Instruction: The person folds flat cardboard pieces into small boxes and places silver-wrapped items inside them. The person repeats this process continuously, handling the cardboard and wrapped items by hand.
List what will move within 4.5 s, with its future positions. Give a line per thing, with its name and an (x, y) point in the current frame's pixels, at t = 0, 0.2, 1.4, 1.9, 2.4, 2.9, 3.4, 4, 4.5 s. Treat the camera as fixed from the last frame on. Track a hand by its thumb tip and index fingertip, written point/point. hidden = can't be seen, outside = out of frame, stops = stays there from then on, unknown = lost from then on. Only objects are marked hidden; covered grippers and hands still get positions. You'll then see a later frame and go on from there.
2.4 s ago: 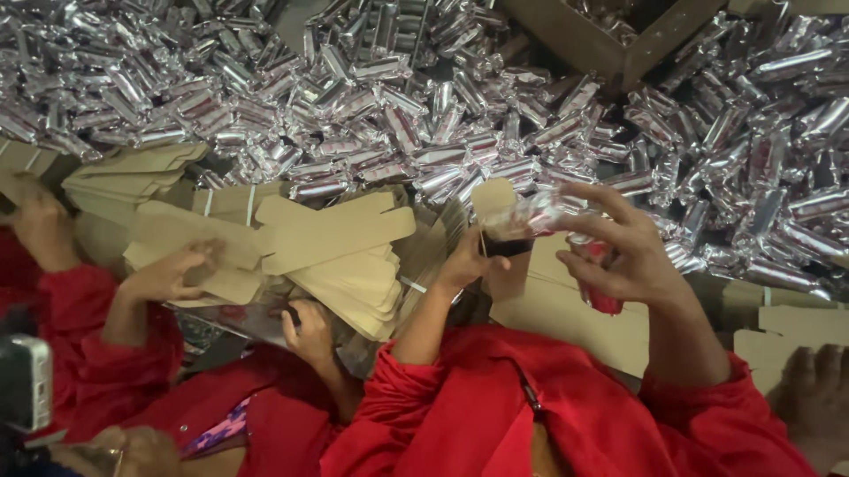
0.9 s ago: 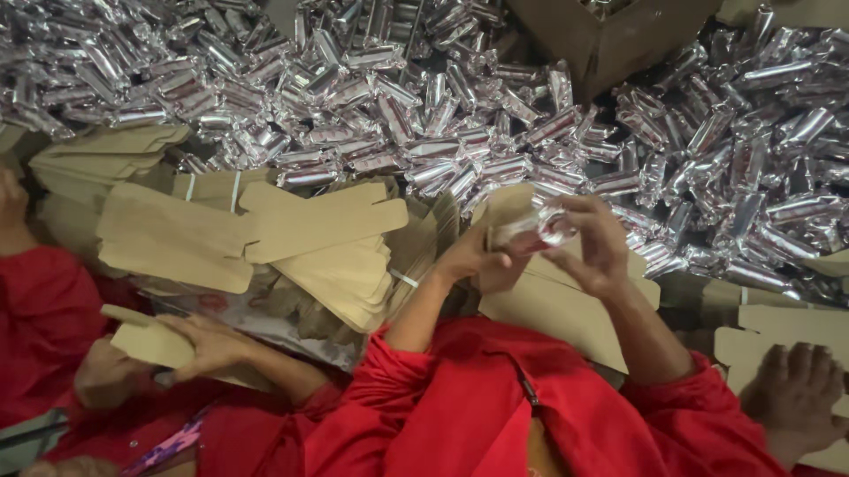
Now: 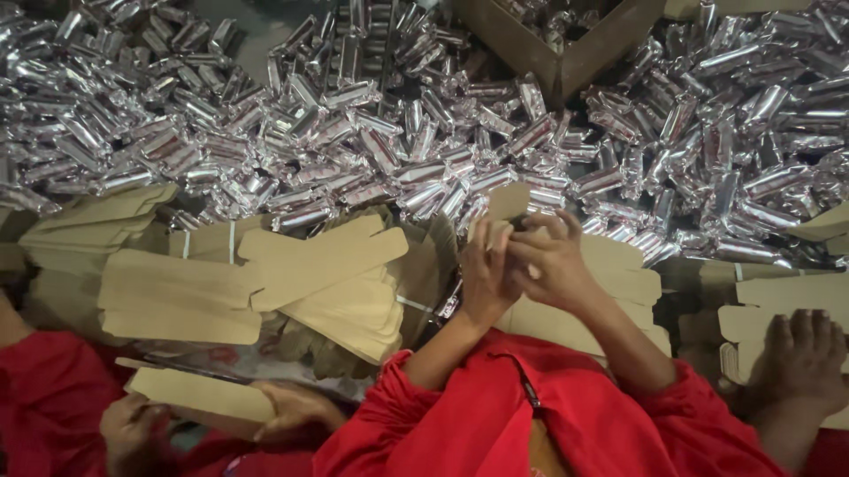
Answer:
small brown cardboard box: (507, 245) (521, 244) (526, 257) (535, 254) (763, 138) hidden hidden hidden hidden
small brown cardboard box: (570, 325) (570, 325) (570, 325) (570, 325) (570, 325) (570, 325) (603, 296) (581, 286) (560, 276)
left hand: (520, 255)/(504, 225) (538, 267)/(519, 226) (545, 270)/(500, 214) (546, 274)/(516, 218) (496, 261)/(472, 221) (504, 284)/(484, 239) (504, 297)/(498, 262) (508, 320)/(505, 290) (510, 323)/(504, 293)
right hand: (520, 265)/(511, 244) (558, 238)/(570, 202) (529, 246)/(533, 219) (530, 256)/(537, 247) (844, 193)/outside outside (545, 296)/(539, 248) (536, 268)/(545, 218) (535, 270)/(527, 216)

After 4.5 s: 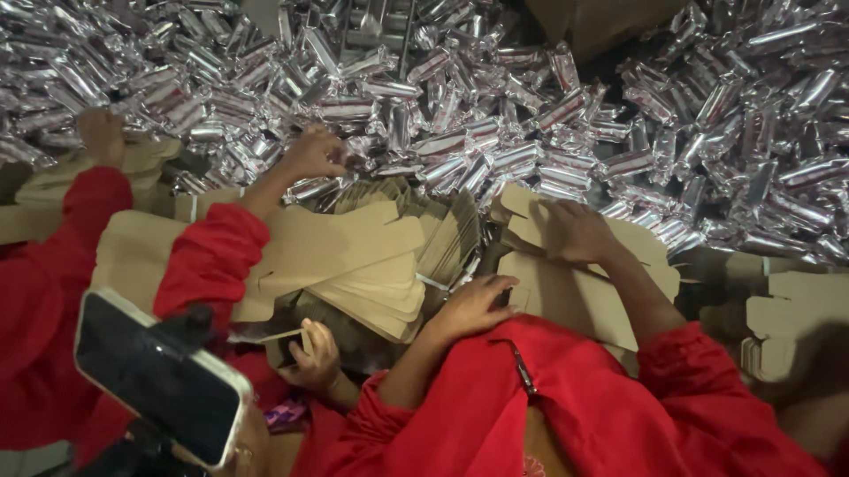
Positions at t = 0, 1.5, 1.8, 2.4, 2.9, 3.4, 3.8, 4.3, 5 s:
small brown cardboard box: (577, 276) (460, 300) (505, 278) (503, 307) (490, 316) (463, 320) (456, 320) (460, 316) (543, 282)
left hand: (516, 312)/(513, 280) (503, 306)/(465, 251) (484, 326)/(447, 273) (505, 325)/(476, 286) (501, 316)/(481, 271) (492, 308)/(461, 246) (495, 299)/(460, 246) (496, 302)/(463, 244) (502, 318)/(474, 240)
right hand: (547, 258)/(544, 201) (513, 283)/(518, 286) (534, 272)/(533, 267) (515, 271)/(505, 242) (512, 289)/(487, 264) (490, 301)/(478, 274) (490, 299)/(495, 300) (482, 301)/(480, 289) (572, 210)/(573, 198)

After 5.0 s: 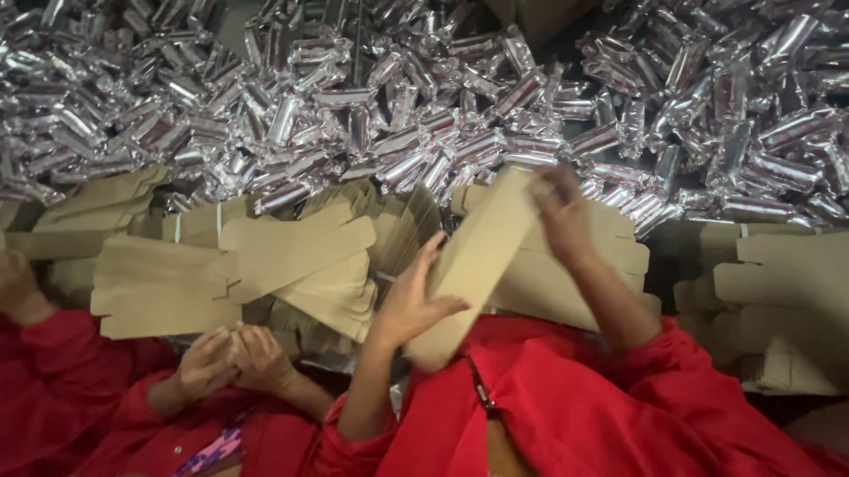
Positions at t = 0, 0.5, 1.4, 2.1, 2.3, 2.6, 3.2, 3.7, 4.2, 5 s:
small brown cardboard box: (478, 265) (519, 311) (482, 240) (479, 240) (482, 229) (469, 242) (467, 241) (477, 249) (475, 245) (465, 245)
bunch of silver-wrapped packets: hidden hidden hidden (638, 155) (559, 214) (499, 236) (465, 233) (465, 236) (465, 238) (460, 240)
left hand: (468, 305)/(438, 232) (519, 347)/(552, 273) (498, 266)/(498, 222) (479, 265)/(475, 210) (487, 272)/(495, 225) (478, 274)/(485, 205) (467, 275)/(482, 219) (484, 280)/(494, 220) (484, 278)/(491, 215) (478, 276)/(487, 217)
right hand: (534, 193)/(536, 181) (483, 253)/(482, 250) (595, 161)/(583, 148) (625, 178)/(619, 145) (554, 265)/(541, 224) (504, 272)/(495, 234) (465, 247)/(471, 220) (477, 260)/(473, 243) (479, 247)/(481, 240) (478, 251)/(460, 244)

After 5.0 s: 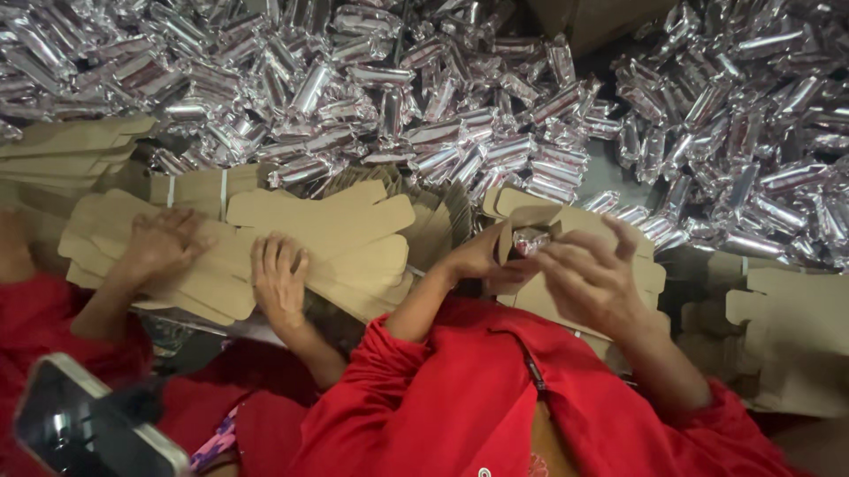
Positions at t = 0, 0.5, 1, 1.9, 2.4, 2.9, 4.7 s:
small brown cardboard box: (521, 249) (533, 249) (544, 254) (532, 250) (534, 254) (546, 246) hidden
bunch of silver-wrapped packets: (529, 245) (540, 237) (547, 249) hidden hidden hidden hidden
left hand: (524, 281)/(538, 222) (536, 266)/(523, 227) (547, 278)/(538, 236) (547, 270)/(517, 212) (546, 267)/(525, 217) (546, 263)/(528, 216) (526, 284)/(519, 252)
right hand: (545, 257)/(532, 249) (529, 266)/(530, 251) (567, 250)/(561, 215) (534, 259)/(540, 229) (533, 257)/(535, 230) (545, 252)/(555, 220) outside

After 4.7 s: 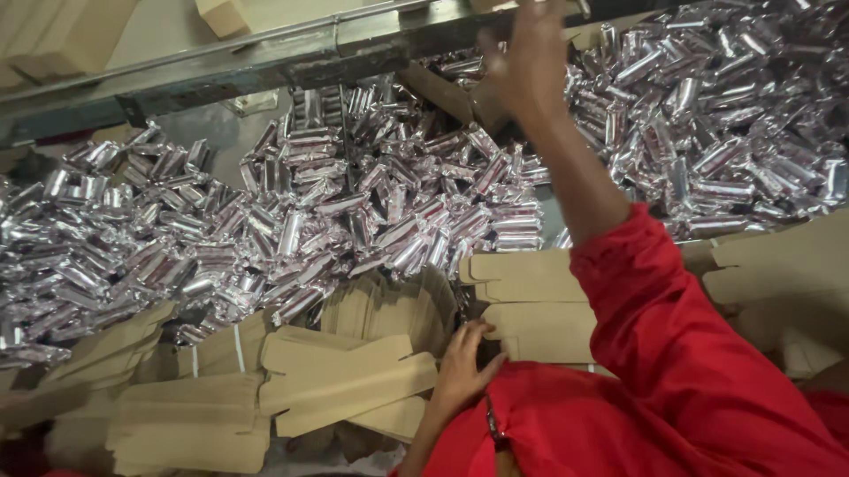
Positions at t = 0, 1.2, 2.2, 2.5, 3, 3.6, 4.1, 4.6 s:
small brown cardboard box: (544, 325) (575, 325) (522, 280) (517, 274) (514, 287) (518, 287) (526, 287) (522, 300)
left hand: (502, 358)/(487, 330) (516, 378)/(507, 352) (550, 318)/(479, 257) (539, 307)/(463, 258) (521, 314)/(490, 260) (526, 311)/(488, 264) (525, 321)/(486, 273) (532, 322)/(503, 284)
right hand: (499, 40)/(530, 13) (531, 304)/(517, 265) (531, 293)/(517, 271) (529, 287)/(534, 233) (536, 287)/(543, 248) (527, 286)/(529, 268) (556, 256)/(565, 229) (538, 292)/(513, 279)

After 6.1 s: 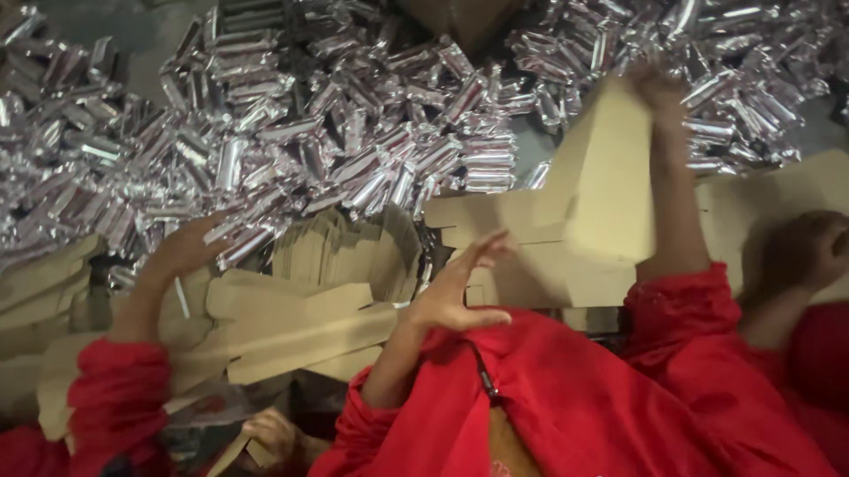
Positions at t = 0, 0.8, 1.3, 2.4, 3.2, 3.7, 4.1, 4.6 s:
small brown cardboard box: (604, 172) (462, 251) (460, 243) (463, 241) (458, 243) (464, 234) (471, 226) (472, 233)
bunch of silver-wrapped packets: hidden hidden (503, 140) (488, 226) (455, 236) (462, 227) (467, 221) hidden
left hand: (510, 318)/(505, 232) (486, 280)/(473, 225) (483, 269)/(473, 220) (484, 266)/(474, 208) (480, 270)/(475, 204) (483, 261)/(465, 202) (482, 248)/(441, 218) (485, 243)/(457, 215)
right hand: (630, 63)/(632, 57) (521, 173)/(538, 152) (472, 157)/(465, 139) (495, 238)/(471, 206) (480, 259)/(464, 252) (469, 262)/(462, 241) (484, 247)/(473, 230) (507, 227)/(508, 197)

